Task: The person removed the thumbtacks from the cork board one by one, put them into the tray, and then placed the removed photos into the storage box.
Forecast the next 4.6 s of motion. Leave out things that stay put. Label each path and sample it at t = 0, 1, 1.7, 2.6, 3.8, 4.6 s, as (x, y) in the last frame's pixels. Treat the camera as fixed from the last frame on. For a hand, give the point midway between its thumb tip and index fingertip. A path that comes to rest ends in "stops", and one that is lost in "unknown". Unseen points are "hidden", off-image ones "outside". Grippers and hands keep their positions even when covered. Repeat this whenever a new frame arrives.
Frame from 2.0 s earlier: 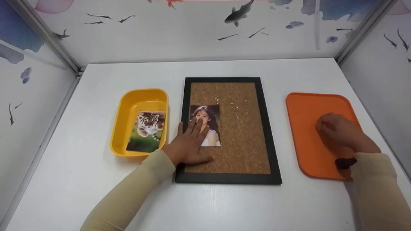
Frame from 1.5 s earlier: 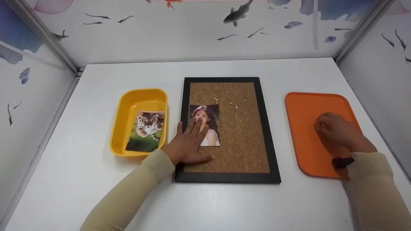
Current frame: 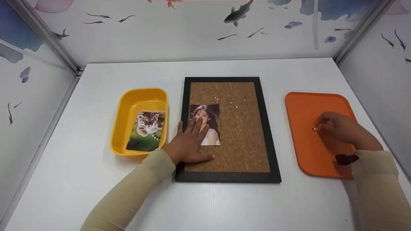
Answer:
right hand: (318, 126) (285, 116) (262, 115) (241, 115) (223, 118) (221, 119)

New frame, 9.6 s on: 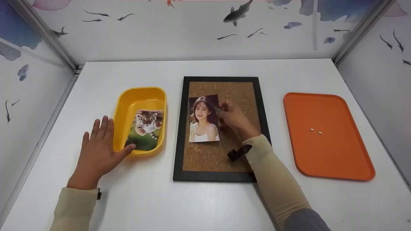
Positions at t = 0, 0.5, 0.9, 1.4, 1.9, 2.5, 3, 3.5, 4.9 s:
photo of a woman: (204, 119) (204, 119) (204, 119) (204, 119) (204, 118) (204, 115) (201, 114) (198, 116) (176, 114)
right hand: (220, 111) (220, 111) (220, 110) (220, 110) (221, 109) (221, 107) (218, 106) (214, 106) (193, 104)

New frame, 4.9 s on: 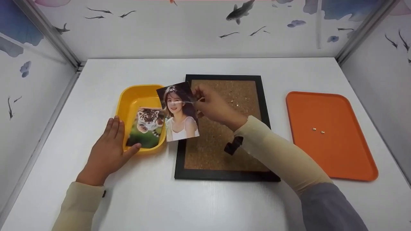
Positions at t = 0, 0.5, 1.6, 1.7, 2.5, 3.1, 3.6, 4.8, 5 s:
photo of a woman: (179, 112) (165, 111) (144, 120) (142, 122) (137, 125) stops
right hand: (196, 102) (183, 101) (158, 109) (156, 111) (148, 116) (147, 116) (147, 116) (143, 119) (143, 120)

